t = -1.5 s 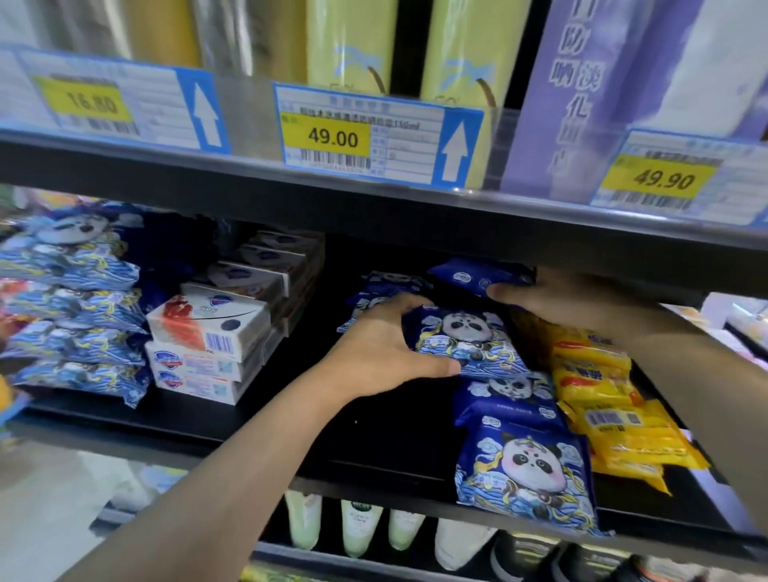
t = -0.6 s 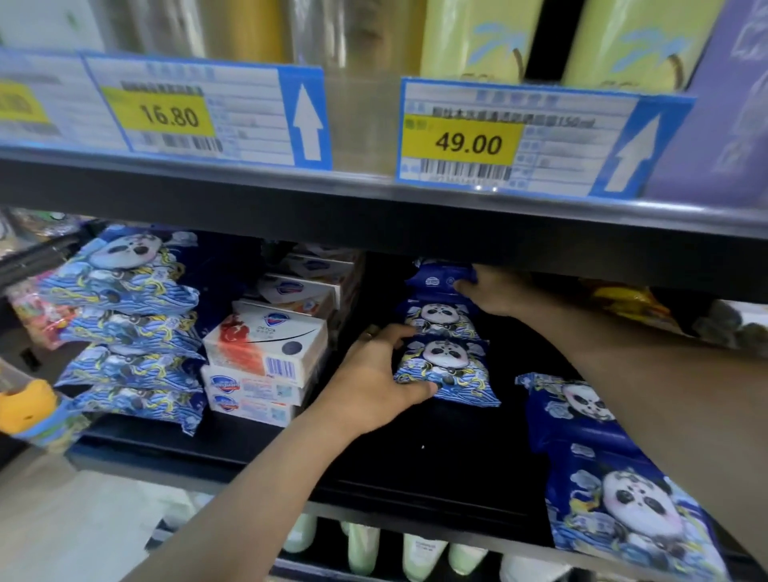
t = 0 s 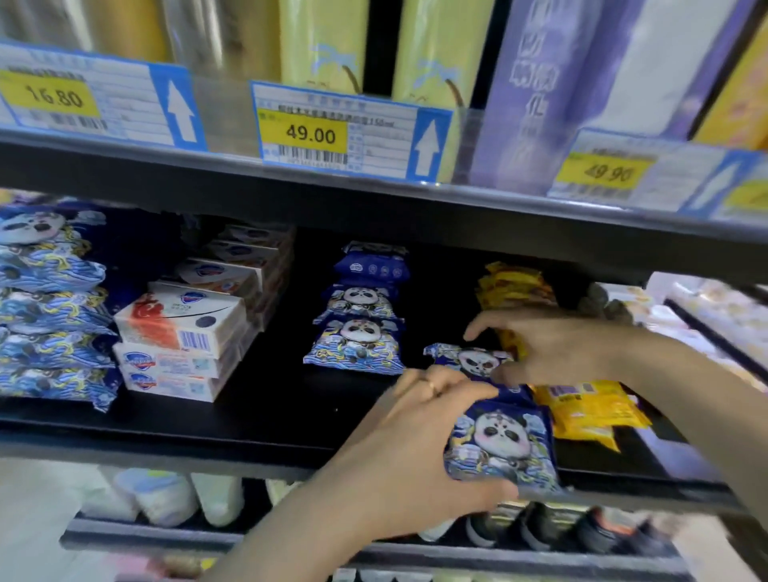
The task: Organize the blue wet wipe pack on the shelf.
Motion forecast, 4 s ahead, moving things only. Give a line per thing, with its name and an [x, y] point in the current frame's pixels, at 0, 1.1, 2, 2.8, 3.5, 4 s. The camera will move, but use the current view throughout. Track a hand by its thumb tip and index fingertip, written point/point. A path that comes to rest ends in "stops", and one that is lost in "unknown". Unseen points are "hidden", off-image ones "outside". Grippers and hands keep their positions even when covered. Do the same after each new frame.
blue panda wet wipe pack: [474, 365] [431, 297] [370, 275] hidden hidden hidden
blue panda wet wipe pack: [502, 444] [382, 356] [379, 324] hidden hidden [356, 321]
blue panda wet wipe pack: [42, 248] [42, 248] [42, 248] [42, 248] [12, 245] [4, 239]
blue panda wet wipe pack: [50, 310] [50, 310] [50, 310] [50, 310] [42, 306] [64, 303]
left hand: [520, 491]/[506, 381] [382, 386]/[385, 323] [364, 336]/[366, 283] [46, 376]/[30, 326] [51, 327]/[24, 249] [64, 322]/[36, 259]
right hand: [489, 379]/[465, 342] [435, 316]/[423, 282] [366, 276]/[357, 267] [128, 297]/[138, 244] [6, 280]/[9, 200] [9, 270]/[5, 196]

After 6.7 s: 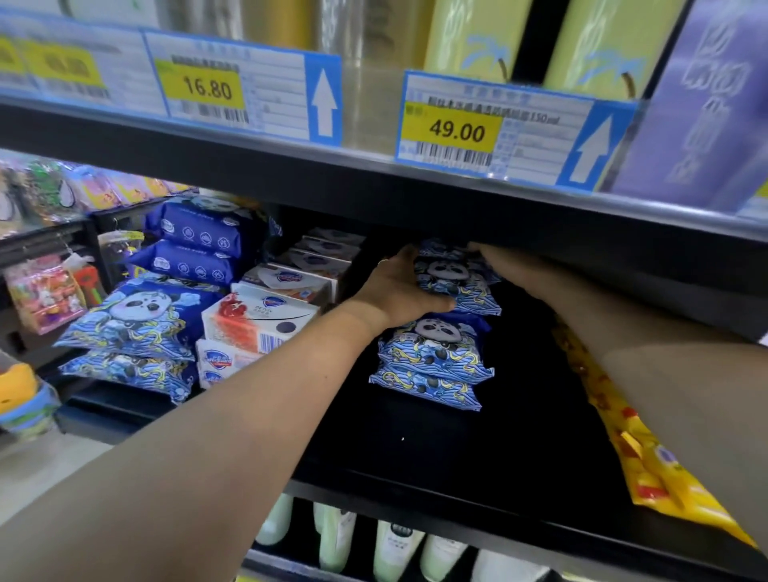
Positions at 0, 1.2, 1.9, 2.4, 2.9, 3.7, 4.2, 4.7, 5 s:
blue panda wet wipe pack: [450, 264] [419, 262] [419, 262] [419, 262] hidden hidden hidden hidden hidden
blue panda wet wipe pack: [463, 296] [438, 293] [438, 293] [438, 293] hidden hidden hidden hidden hidden
blue panda wet wipe pack: [134, 318] [134, 318] [134, 318] [134, 318] [134, 318] [134, 318] [134, 318] [134, 318] [116, 316]
blue panda wet wipe pack: [198, 224] [204, 219] [206, 221] [249, 214] [432, 258] [434, 314] [432, 319] stops
blue panda wet wipe pack: [184, 262] [194, 261] [209, 264] [153, 227] [329, 312] [426, 415] [417, 420] [325, 404] [325, 404]
left hand: [453, 305]/[420, 253] [184, 268]/[163, 219] [202, 278]/[205, 235] [154, 246]/[145, 206] [331, 351]/[307, 268] [435, 444]/[385, 353] [425, 451]/[366, 334] [130, 385]/[101, 313] [99, 382]/[69, 303]
right hand: [470, 250]/[460, 260] [197, 249]/[221, 209] [197, 239]/[219, 215] [232, 210]/[266, 245] [407, 254]/[448, 261] [430, 335]/[445, 277] [424, 341]/[446, 275] [156, 309]/[172, 261] [85, 349]/[107, 261]

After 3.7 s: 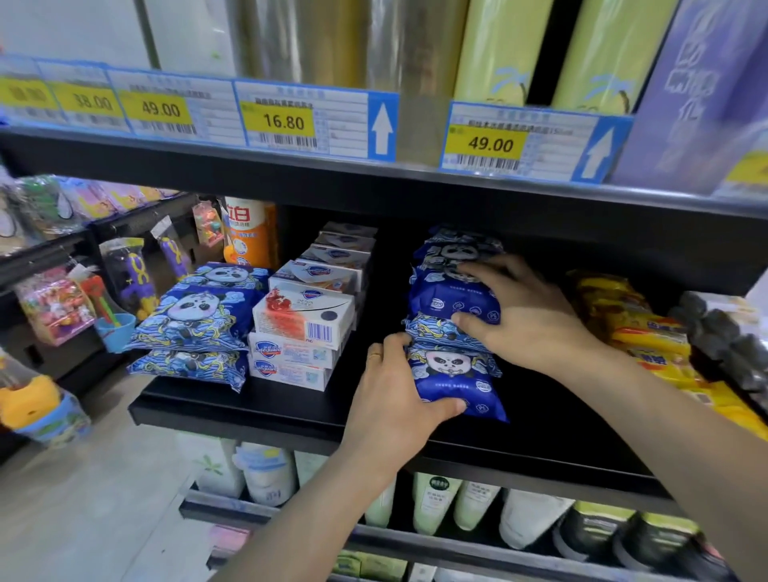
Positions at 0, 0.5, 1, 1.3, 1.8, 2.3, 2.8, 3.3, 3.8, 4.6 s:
blue panda wet wipe pack: [192, 319] [192, 319] [192, 319] [187, 319] [206, 317] [199, 303] [195, 294] [382, 325] [461, 355] [447, 349]
blue panda wet wipe pack: [188, 366] [188, 366] [188, 366] [188, 366] [184, 364] [170, 366] [74, 390] [299, 441] [458, 437] [454, 413]
blue panda wet wipe pack: [456, 382] [451, 385] [383, 373] stops
left hand: [466, 406]/[413, 332] [460, 411]/[397, 316] [208, 374]/[176, 314] [168, 376]/[127, 310] [196, 375]/[178, 323] [176, 393]/[176, 342] [86, 435]/[79, 356] [315, 501]/[281, 394] [476, 486]/[418, 389] [469, 484]/[408, 365]
right hand: [453, 312]/[461, 260] [451, 317]/[464, 258] [225, 308]/[229, 265] [158, 348]/[161, 270] [179, 339]/[168, 278] [156, 326]/[145, 264] [140, 330]/[131, 254] [342, 365]/[332, 289] [473, 394]/[465, 331] [492, 338]/[469, 318]

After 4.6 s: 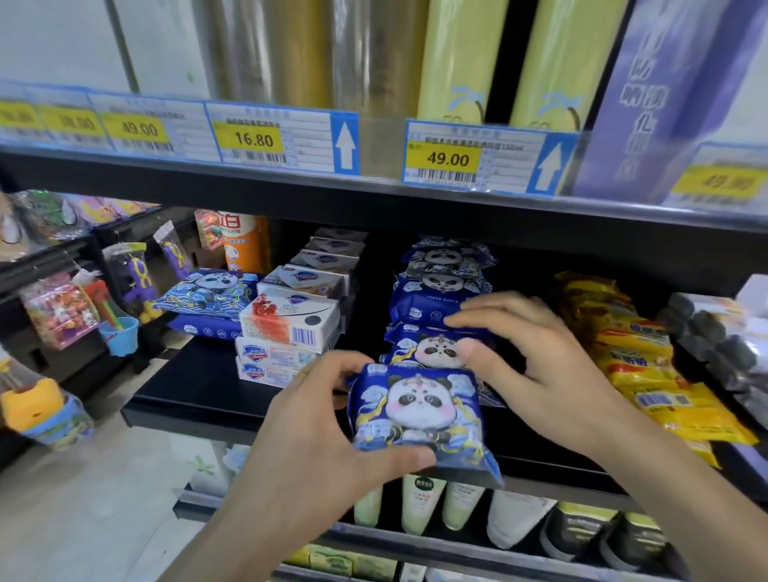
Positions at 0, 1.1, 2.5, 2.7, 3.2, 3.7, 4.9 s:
blue panda wet wipe pack: [434, 352] [398, 376] stops
blue panda wet wipe pack: [420, 414] [438, 344] [437, 336] [427, 338] [410, 341] [440, 332] [440, 332]
blue panda wet wipe pack: [210, 292] [210, 292] [210, 292] [210, 292] [210, 292] [210, 292] [172, 292]
left hand: [436, 482]/[383, 368] [385, 396]/[341, 296] [196, 342]/[186, 305] [198, 345]/[184, 305] [179, 342]/[164, 299] [189, 333]/[146, 271] [198, 339]/[192, 311]
right hand: [464, 342]/[446, 322] [432, 340]/[427, 300] [423, 360]/[407, 312] [400, 356]/[398, 308] [361, 354]/[373, 317] [200, 302]/[207, 258] [191, 314]/[167, 260]

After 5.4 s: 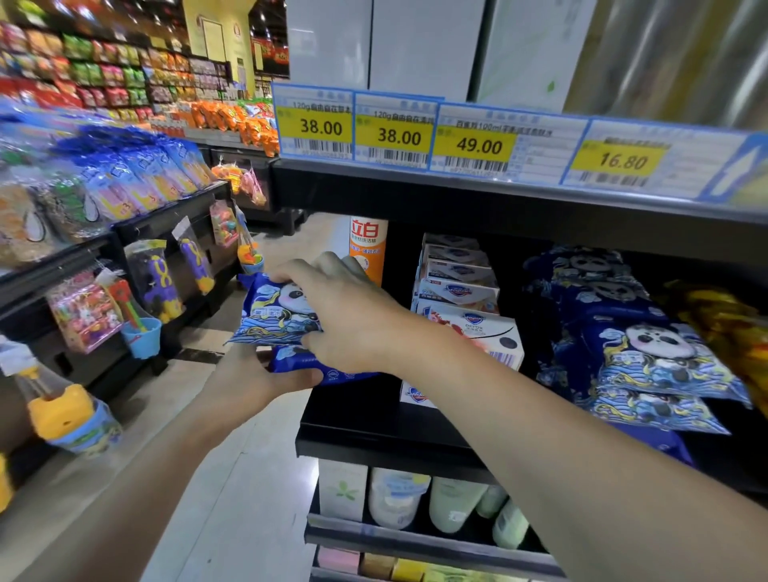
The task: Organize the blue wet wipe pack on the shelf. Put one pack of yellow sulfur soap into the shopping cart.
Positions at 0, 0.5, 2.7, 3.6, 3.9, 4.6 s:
blue panda wet wipe pack: [280, 311] [422, 347] [613, 266] hidden hidden hidden
blue panda wet wipe pack: [314, 364] [361, 434] [666, 305] [654, 306] stops
left hand: [325, 377]/[299, 336] [382, 517]/[314, 388] [677, 311]/[618, 261] outside outside outside
right hand: [312, 337]/[273, 268] [457, 387]/[414, 300] [659, 245]/[641, 256] outside outside outside

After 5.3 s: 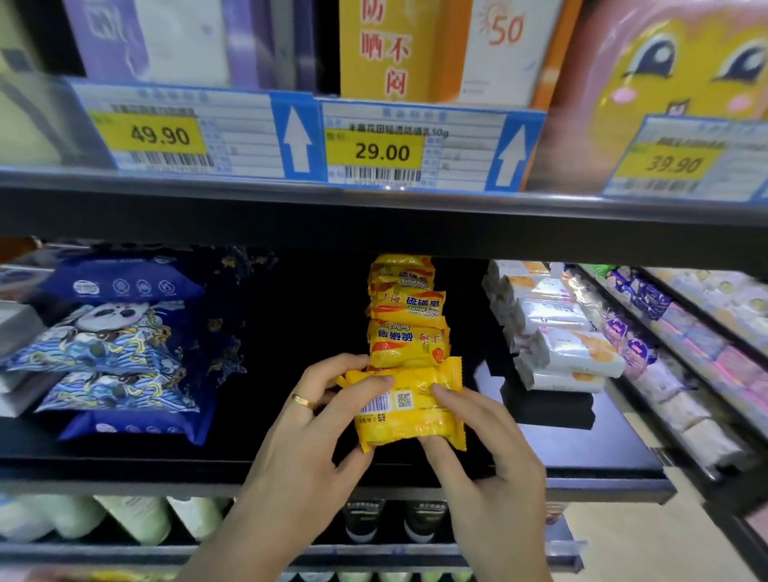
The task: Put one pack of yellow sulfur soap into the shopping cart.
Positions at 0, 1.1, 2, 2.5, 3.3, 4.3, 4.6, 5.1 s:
yellow sulfur soap pack: [404, 406] [375, 416] [378, 415] [379, 433] [380, 441] outside hidden outside
left hand: [371, 446]/[391, 382] [345, 430]/[362, 401] [361, 480]/[357, 359] [356, 443]/[366, 397] [359, 447]/[356, 381] outside outside outside
right hand: [430, 439]/[439, 390] [388, 446]/[398, 368] [394, 424]/[383, 395] [394, 429]/[373, 421] [375, 469]/[382, 403] unknown

